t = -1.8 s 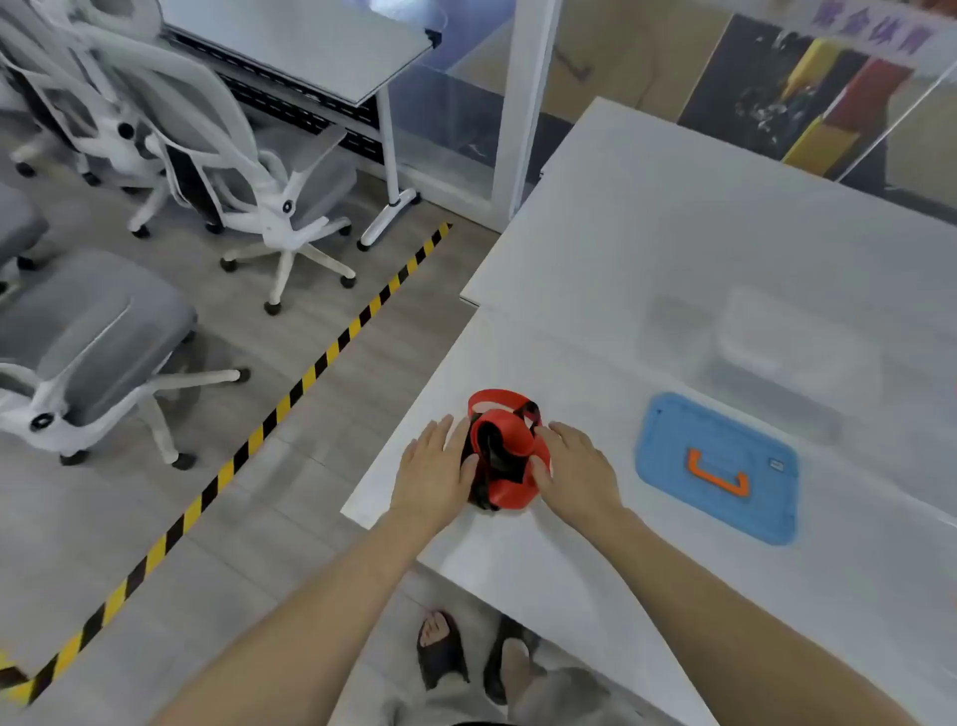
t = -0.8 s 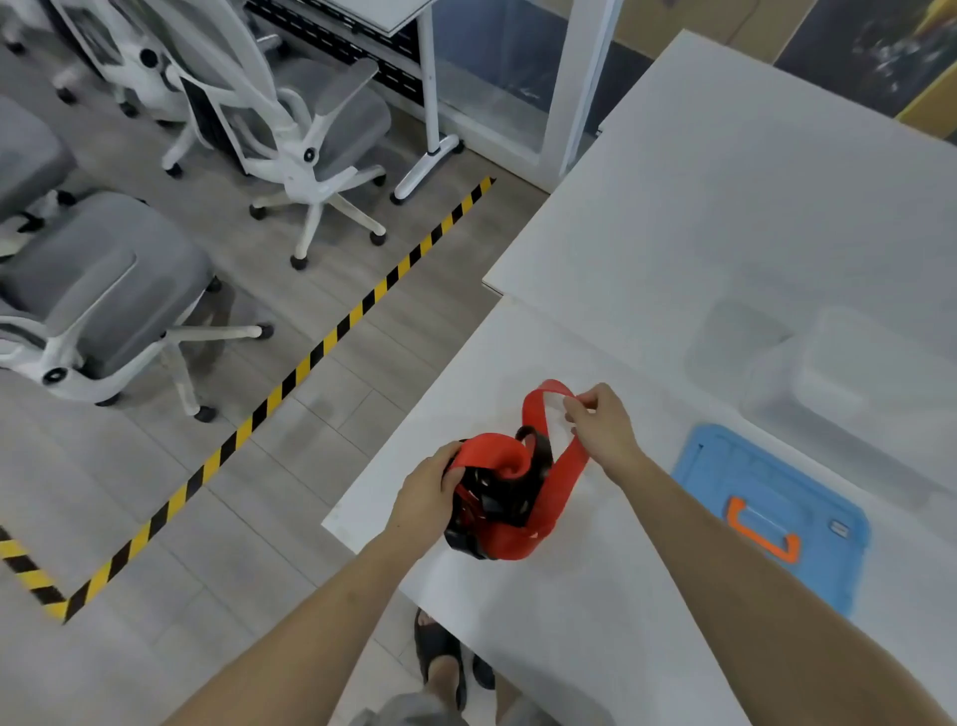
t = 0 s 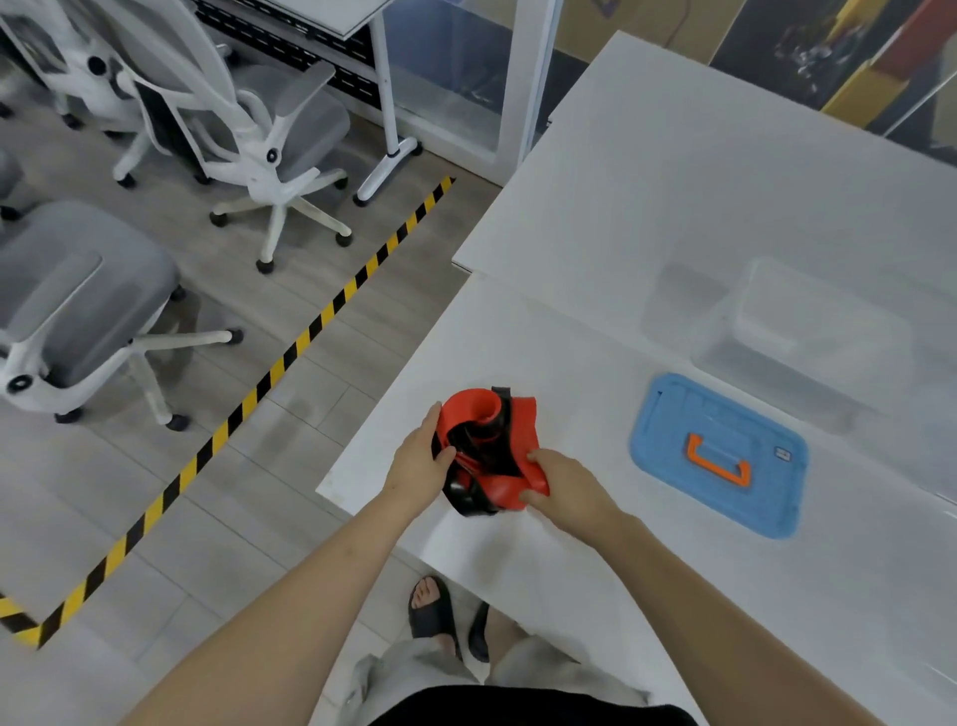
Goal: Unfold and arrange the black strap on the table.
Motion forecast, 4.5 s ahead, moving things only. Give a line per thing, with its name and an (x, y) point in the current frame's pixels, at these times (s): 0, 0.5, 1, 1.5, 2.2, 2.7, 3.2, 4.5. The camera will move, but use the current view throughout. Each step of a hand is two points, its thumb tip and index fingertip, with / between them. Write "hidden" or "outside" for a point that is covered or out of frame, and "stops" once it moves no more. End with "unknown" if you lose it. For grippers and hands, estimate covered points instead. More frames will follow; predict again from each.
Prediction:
red strap: (498, 446) (494, 453) (511, 442) (504, 423) (503, 422) (533, 457) (533, 455) (580, 507)
black strap: (478, 457) (484, 457) (483, 446) (491, 441) (492, 442) (494, 446) (499, 441) (511, 454)
left hand: (451, 446)/(435, 403) (470, 471)/(453, 421) (451, 462)/(441, 431) (456, 489)/(464, 455) (428, 464)/(438, 443) (438, 476)/(445, 443) (443, 482)/(466, 418) (506, 402)/(503, 410)
right hand: (520, 497)/(529, 459) (514, 496)/(506, 478) (540, 519)/(539, 492) (498, 522)/(502, 471) (518, 531)/(522, 514) (576, 543)/(579, 505) (550, 485)/(547, 485) (593, 496)/(582, 481)

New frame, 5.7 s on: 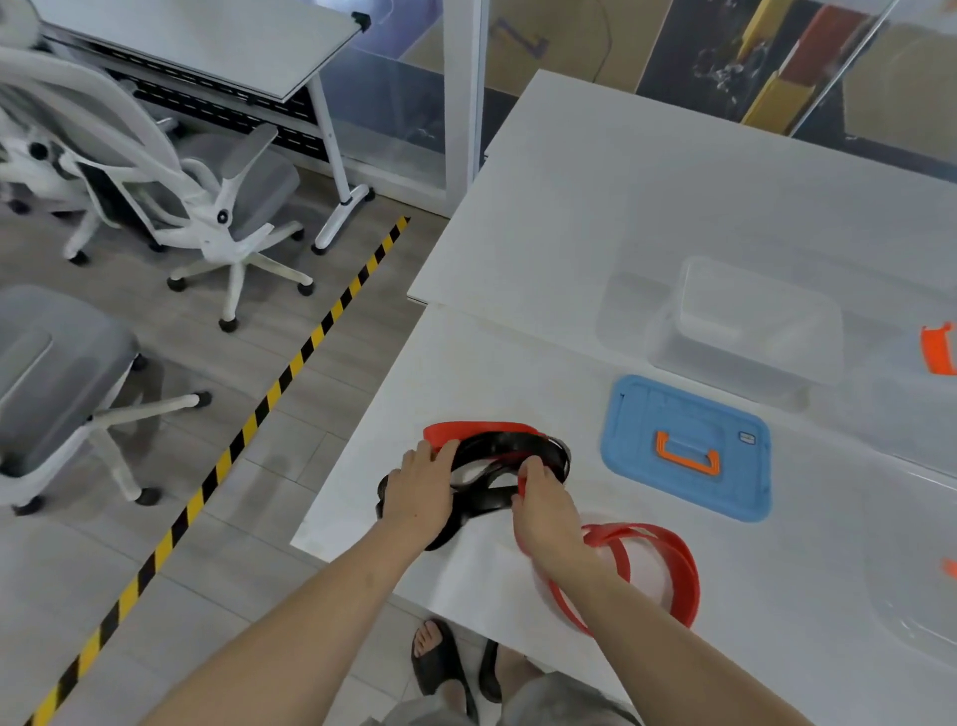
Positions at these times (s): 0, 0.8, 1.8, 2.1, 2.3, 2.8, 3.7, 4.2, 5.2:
red strap: (613, 546) (590, 527) (623, 563) (614, 563) (615, 562) (623, 570) stops
black strap: (481, 476) (487, 490) (491, 484) (489, 489) (480, 491) (455, 503) (432, 502) (537, 497) outside
left hand: (438, 480)/(450, 443) (463, 454)/(474, 436) (488, 509)/(501, 505) (481, 522)/(496, 512) (456, 528)/(476, 522) (424, 509)/(427, 507) (400, 528)/(377, 478) (492, 511)/(493, 447) outside
right hand: (518, 491)/(521, 479) (612, 467)/(599, 460) (703, 607)/(691, 593) (684, 641)/(663, 621) (658, 605)/(641, 581) (473, 550)/(478, 448) (472, 490)/(474, 482) (562, 536)/(568, 506) outside

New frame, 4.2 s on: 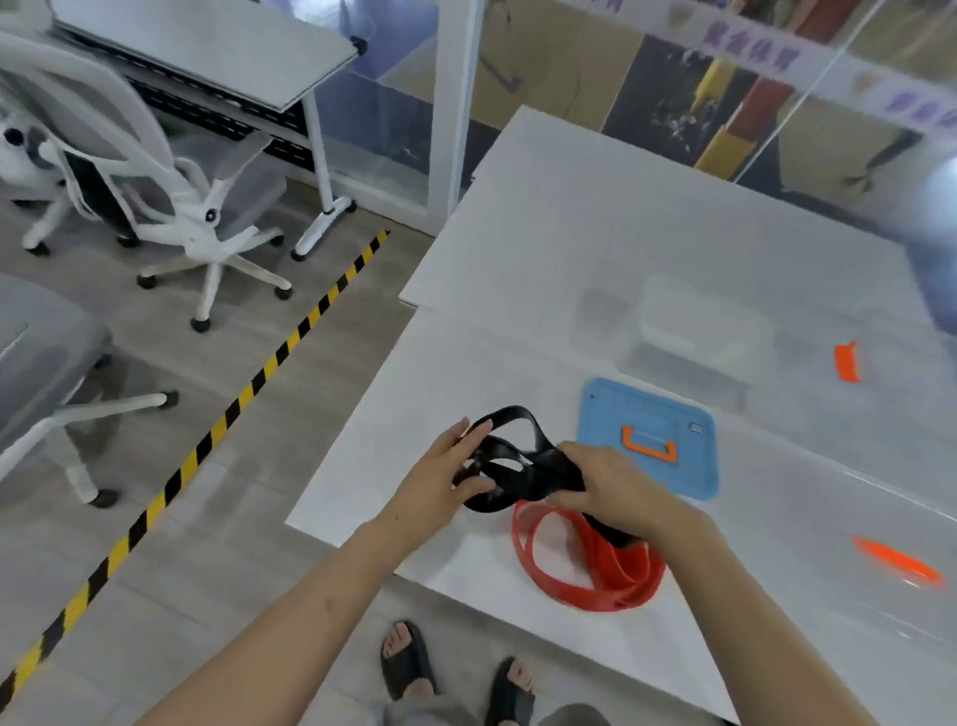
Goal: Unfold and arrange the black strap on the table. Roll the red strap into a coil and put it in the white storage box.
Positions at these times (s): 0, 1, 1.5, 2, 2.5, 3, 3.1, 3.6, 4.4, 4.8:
red strap: (591, 561) (591, 561) (591, 561) (591, 561) (591, 561) (591, 561) (591, 561) (591, 561) (592, 539) (588, 542)
black strap: (523, 472) (920, 719) (913, 711) (927, 718) outside stops
left hand: (487, 479)/(488, 424) outside/(892, 674) (872, 720)/(884, 675) outside/(887, 672) outside/(881, 692) outside/(894, 699) outside/(886, 693) (796, 694)/(773, 630) (552, 567)/(537, 515) (543, 574)/(530, 517)
right hand: (548, 497)/(553, 474) outside outside/(936, 689) outside/(939, 698) outside/(940, 720) outside outside (849, 698)/(839, 650) (616, 565)/(624, 525) (642, 525)/(657, 506)

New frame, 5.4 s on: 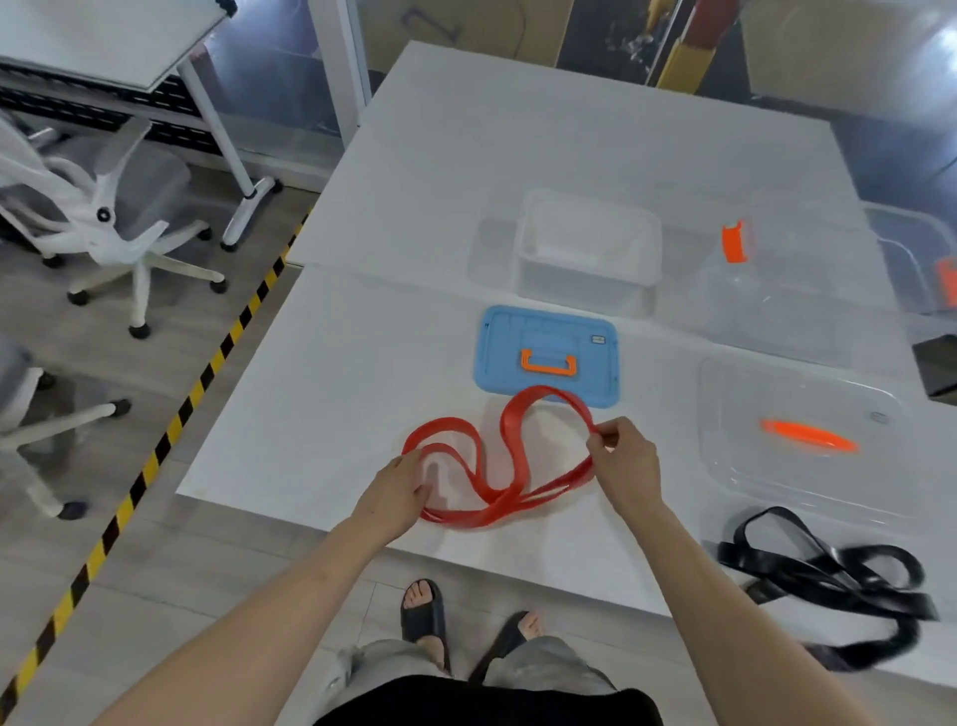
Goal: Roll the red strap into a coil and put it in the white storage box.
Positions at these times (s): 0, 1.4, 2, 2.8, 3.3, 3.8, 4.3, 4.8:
red strap: (501, 464) (568, 427) (549, 420) (558, 425) (603, 421) (601, 458) (646, 447) (655, 441)
left hand: (430, 473)/(422, 452) (634, 450)/(634, 430) (562, 429)/(559, 431) (618, 292)/(615, 319) (528, 397)/(540, 380) (604, 332)/(612, 307) (580, 334)/(578, 324) (581, 356)/(555, 336)
right hand: (597, 438)/(597, 433) (620, 347)/(634, 340) (638, 348)/(641, 327) (620, 376)/(649, 311) (671, 356)/(696, 322) (599, 387)/(635, 318) (645, 342)/(665, 317) (649, 345)/(663, 314)

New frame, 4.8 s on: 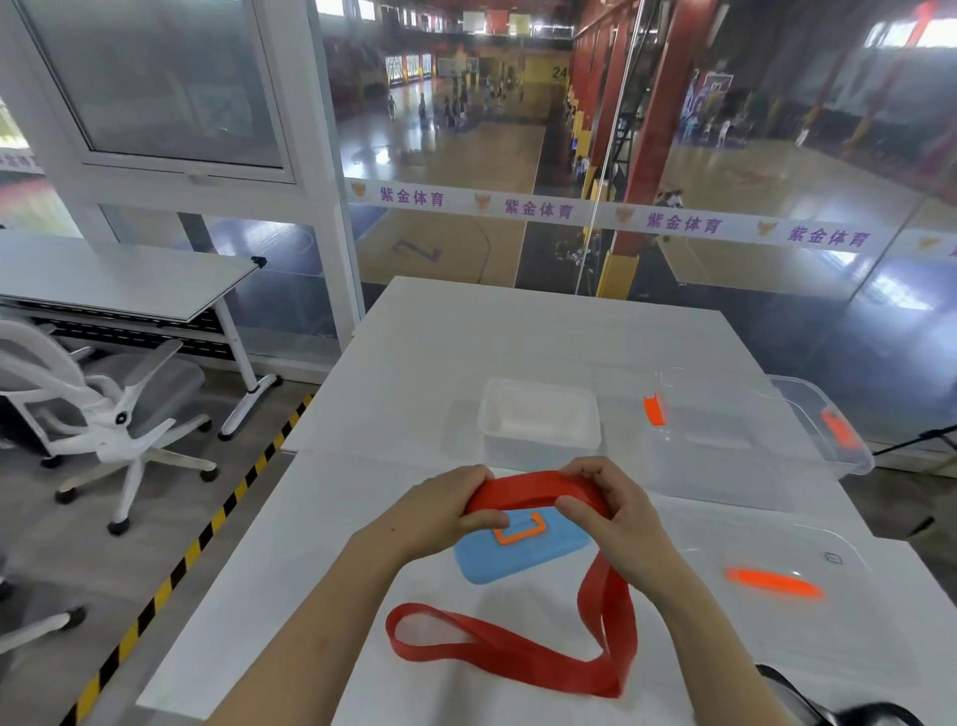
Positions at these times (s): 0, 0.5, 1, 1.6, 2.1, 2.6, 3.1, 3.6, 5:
red strap: (583, 584) (564, 572) (552, 551) (509, 515) (525, 500) (524, 490) (534, 502) (538, 490) (540, 476)
left hand: (513, 514)/(495, 500) (515, 469)/(516, 459) (481, 402)/(501, 438) (456, 411)/(505, 418) (519, 479)/(531, 455) (515, 457)/(524, 448) (519, 493)/(530, 444) (515, 468)/(523, 443) (524, 474)/(529, 436)
right hand: (559, 500)/(562, 477) (558, 499)/(565, 473) (530, 477)/(541, 457) (512, 495)/(520, 477) (522, 498)/(529, 470) (531, 485)/(542, 456) (541, 497)/(542, 473) (548, 500)/(547, 460) (552, 479)/(555, 447)

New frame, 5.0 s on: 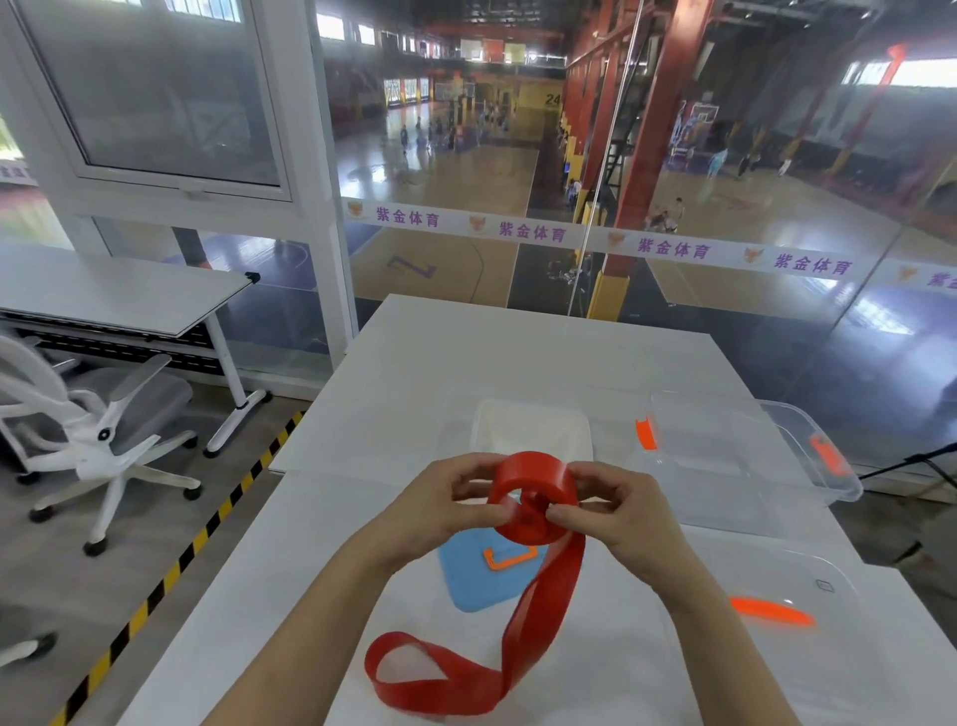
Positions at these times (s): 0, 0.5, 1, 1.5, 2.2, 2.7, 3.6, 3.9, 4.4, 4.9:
red strap: (534, 506) (540, 504) (545, 514) (545, 514) (551, 501) (558, 529) (559, 521) (559, 492) (547, 532) (558, 528)
left hand: (518, 504)/(523, 464) (529, 483)/(531, 447) (526, 509)/(531, 452) (531, 502)/(524, 473) (528, 488)/(529, 457) (555, 525)/(558, 482) (563, 521)/(557, 477) (544, 487)/(541, 458) (550, 528)/(551, 474) (551, 514)/(559, 484)
right hand: (546, 509)/(549, 475) (551, 518)/(553, 475) (553, 522)/(556, 483) (561, 540)/(565, 496) (576, 535)/(575, 490) (569, 539)/(565, 495) (576, 532)/(573, 491) (591, 532)/(590, 485) (565, 545)/(565, 519) (576, 540)/(572, 496)

